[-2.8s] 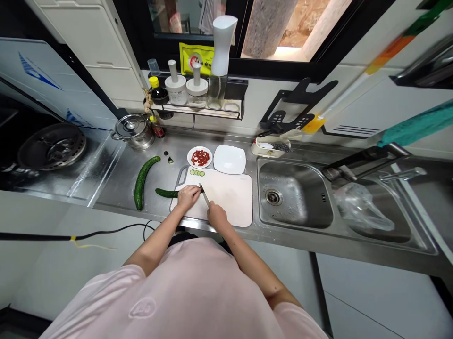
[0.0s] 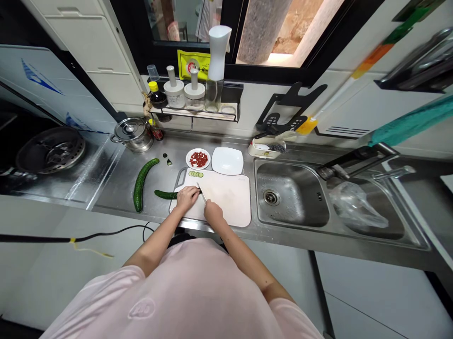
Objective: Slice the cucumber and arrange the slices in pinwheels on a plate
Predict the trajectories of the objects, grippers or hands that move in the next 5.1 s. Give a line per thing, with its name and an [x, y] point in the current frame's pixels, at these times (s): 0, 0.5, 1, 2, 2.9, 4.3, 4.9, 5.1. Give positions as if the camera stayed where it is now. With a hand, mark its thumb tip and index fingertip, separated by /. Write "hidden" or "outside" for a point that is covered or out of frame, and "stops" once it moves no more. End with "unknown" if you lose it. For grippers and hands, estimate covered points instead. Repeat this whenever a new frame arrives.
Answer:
kitchen knife with black handle: [202, 194] [200, 192] [203, 196] [204, 197] [206, 203] [222, 202] stops
left hand: [198, 193]/[200, 192] [198, 193]/[200, 192] [198, 192]/[200, 192] [198, 193]/[200, 192] [198, 193]/[200, 191] [198, 186]/[199, 182] [209, 198]/[210, 195] [208, 195]/[208, 194]
right hand: [209, 208]/[208, 206] [209, 207]/[207, 204] [211, 209]/[208, 208] [211, 210]/[208, 208] [213, 216]/[211, 215] [233, 208]/[232, 202] stops

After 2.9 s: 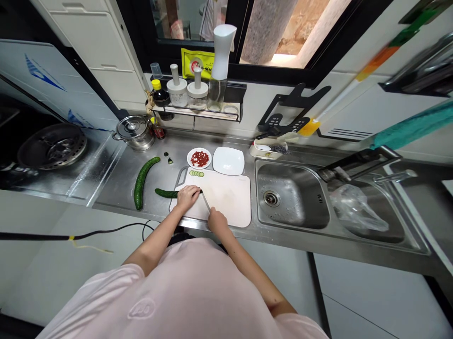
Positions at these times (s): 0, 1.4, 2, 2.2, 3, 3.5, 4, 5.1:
kitchen knife with black handle: [207, 202] [222, 202] [223, 203] [222, 203] [223, 204] [223, 204] [223, 204] [218, 199]
thin cucumber slice: hidden [211, 195] [210, 197] [210, 195] [201, 171] [202, 174] stops
left hand: [199, 192]/[201, 190] [198, 185]/[200, 181] [210, 197]/[210, 195] [208, 194]/[208, 193] [200, 175]/[203, 172] [203, 177]/[203, 175] [203, 176]/[203, 175] [196, 188]/[197, 186]
right hand: [214, 216]/[212, 215] [233, 208]/[232, 201] [232, 208]/[232, 199] [232, 209]/[231, 200] [235, 212]/[233, 203] [234, 212]/[232, 202] [236, 213]/[233, 203] [230, 209]/[228, 202]

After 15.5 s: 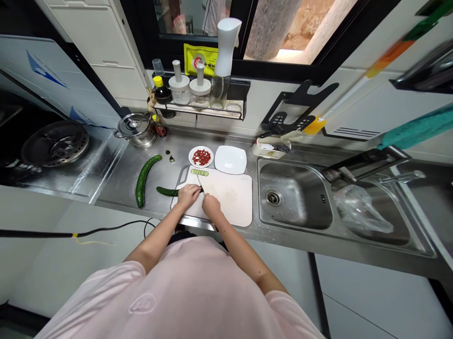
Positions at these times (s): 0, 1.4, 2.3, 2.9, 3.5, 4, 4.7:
kitchen knife with black handle: [203, 190] [206, 200] [213, 200] [222, 194] [225, 198] [222, 201] [222, 201]
thin cucumber slice: hidden hidden hidden [215, 189] [213, 192] [208, 178] [208, 173]
left hand: [200, 190]/[202, 189] [199, 190]/[202, 189] [200, 190]/[202, 188] [199, 183]/[200, 181] [213, 193]/[214, 191] [208, 179]/[207, 178] [207, 174]/[207, 172]
right hand: [208, 201]/[206, 200] [213, 214]/[212, 215] [220, 212]/[220, 213] [232, 203]/[232, 197] [236, 203]/[235, 195] [236, 209]/[234, 200] [235, 209]/[234, 201]

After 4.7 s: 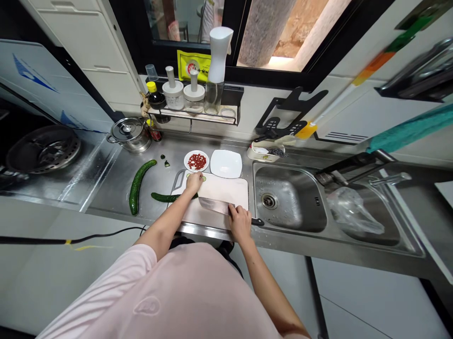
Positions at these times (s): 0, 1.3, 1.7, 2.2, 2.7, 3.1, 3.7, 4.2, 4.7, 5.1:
kitchen knife with black handle: [218, 206] [214, 205] [212, 197] [208, 199] [202, 199] [202, 199] [203, 204] [202, 203] [200, 197] [201, 203]
left hand: [202, 179]/[203, 177] [193, 187]/[193, 185] [194, 195]/[194, 193] stops
right hand: [231, 214]/[230, 206] [227, 214]/[225, 205] [222, 210]/[220, 207] [213, 211]/[213, 213] [208, 212]/[208, 213] [208, 213]/[207, 213] [209, 219]/[208, 219] [207, 216]/[207, 216] [205, 211]/[204, 210] [207, 216]/[206, 216]

